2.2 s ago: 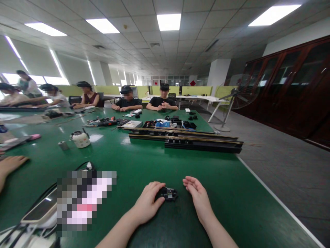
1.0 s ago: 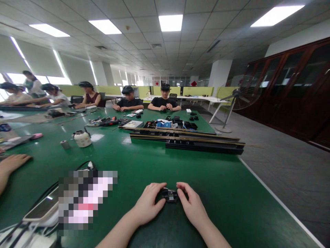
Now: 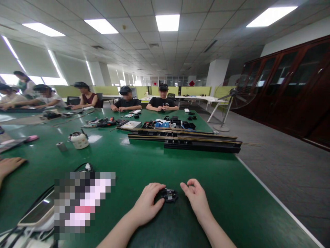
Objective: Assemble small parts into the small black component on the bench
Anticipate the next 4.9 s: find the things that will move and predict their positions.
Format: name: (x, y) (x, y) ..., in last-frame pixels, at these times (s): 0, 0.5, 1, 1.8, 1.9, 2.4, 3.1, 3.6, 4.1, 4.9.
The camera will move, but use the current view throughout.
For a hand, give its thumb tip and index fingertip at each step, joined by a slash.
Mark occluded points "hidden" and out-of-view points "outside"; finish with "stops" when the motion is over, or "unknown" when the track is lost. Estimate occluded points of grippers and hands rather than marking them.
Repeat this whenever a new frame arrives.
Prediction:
right hand: (182, 182)/(187, 187) (183, 182)/(187, 185) (183, 182)/(187, 186) (184, 181)/(184, 185) (183, 181)/(183, 185) (182, 183)/(188, 186) (187, 178)/(186, 188) (186, 179)/(186, 188) (177, 187)/(176, 183) (170, 204)/(167, 198)

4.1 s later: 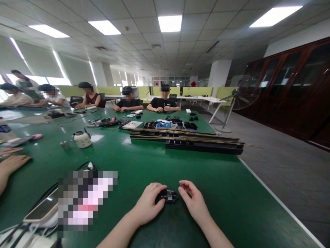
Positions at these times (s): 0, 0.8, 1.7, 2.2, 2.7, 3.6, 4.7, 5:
tiny gray metallic part: (170, 198) (171, 198) (178, 188) (184, 181) (188, 179) (190, 178) (194, 176) (193, 177)
right hand: (179, 187)/(178, 184) (173, 205)/(169, 198) (178, 191)/(178, 189) (185, 182)/(185, 178) (190, 180)/(188, 177) (193, 178)/(191, 176) (195, 178)/(194, 176) (192, 179)/(194, 176)

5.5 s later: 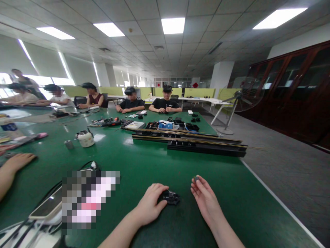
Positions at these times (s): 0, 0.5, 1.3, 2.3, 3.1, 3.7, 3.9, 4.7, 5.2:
tiny gray metallic part: (196, 178) (195, 179) (193, 180) (189, 182) (186, 182) (173, 200) (174, 201) (172, 200) (170, 195)
right hand: (198, 180)/(197, 177) (197, 181)/(198, 177) (196, 182)/(196, 178) (191, 185)/(192, 181) (187, 184)/(188, 180) (173, 205)/(169, 199) (175, 205)/(171, 199) (174, 203)/(170, 196) (185, 193)/(178, 187)

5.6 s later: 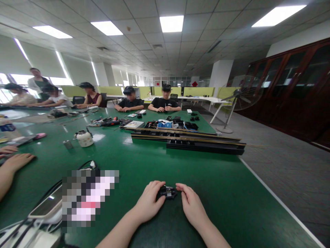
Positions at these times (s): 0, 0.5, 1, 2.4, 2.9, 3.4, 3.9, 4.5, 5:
tiny gray metallic part: (169, 194) (169, 194) (170, 194) (170, 195) (170, 195) (171, 198) (172, 199) (173, 196) (177, 189)
left hand: (162, 197)/(167, 185) (163, 198)/(167, 185) (162, 198)/(167, 186) (162, 198)/(167, 187) (162, 198)/(167, 186) (163, 201)/(168, 189) stops
right hand: (183, 192)/(175, 185) (183, 192)/(176, 186) (183, 192)/(176, 186) (184, 191)/(177, 187) (184, 192)/(176, 185) (180, 191)/(174, 187) (174, 203)/(170, 197) (174, 200)/(171, 195) (178, 191)/(177, 187)

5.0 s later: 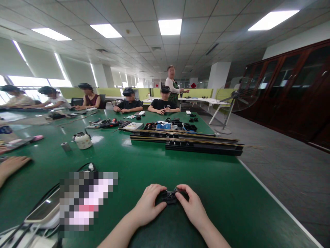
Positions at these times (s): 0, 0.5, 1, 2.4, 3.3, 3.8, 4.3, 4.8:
tiny gray metallic part: (176, 190) (180, 186) (181, 185) (182, 184) (176, 188) (170, 196) (169, 201) (170, 201)
right hand: (177, 192)/(176, 189) (181, 187)/(179, 183) (183, 185)/(181, 182) (183, 184)/(182, 181) (177, 191)/(176, 186) (172, 200)/(169, 195) (172, 200)/(167, 201) (171, 206)/(166, 199)

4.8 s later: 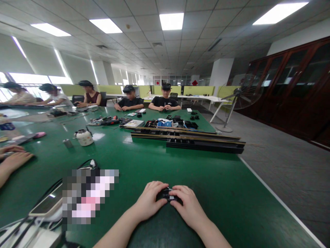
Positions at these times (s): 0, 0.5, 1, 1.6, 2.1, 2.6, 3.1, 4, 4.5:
right hand: (172, 202)/(168, 195) (176, 203)/(171, 190) (177, 201)/(174, 184) (181, 187)/(177, 183) stops

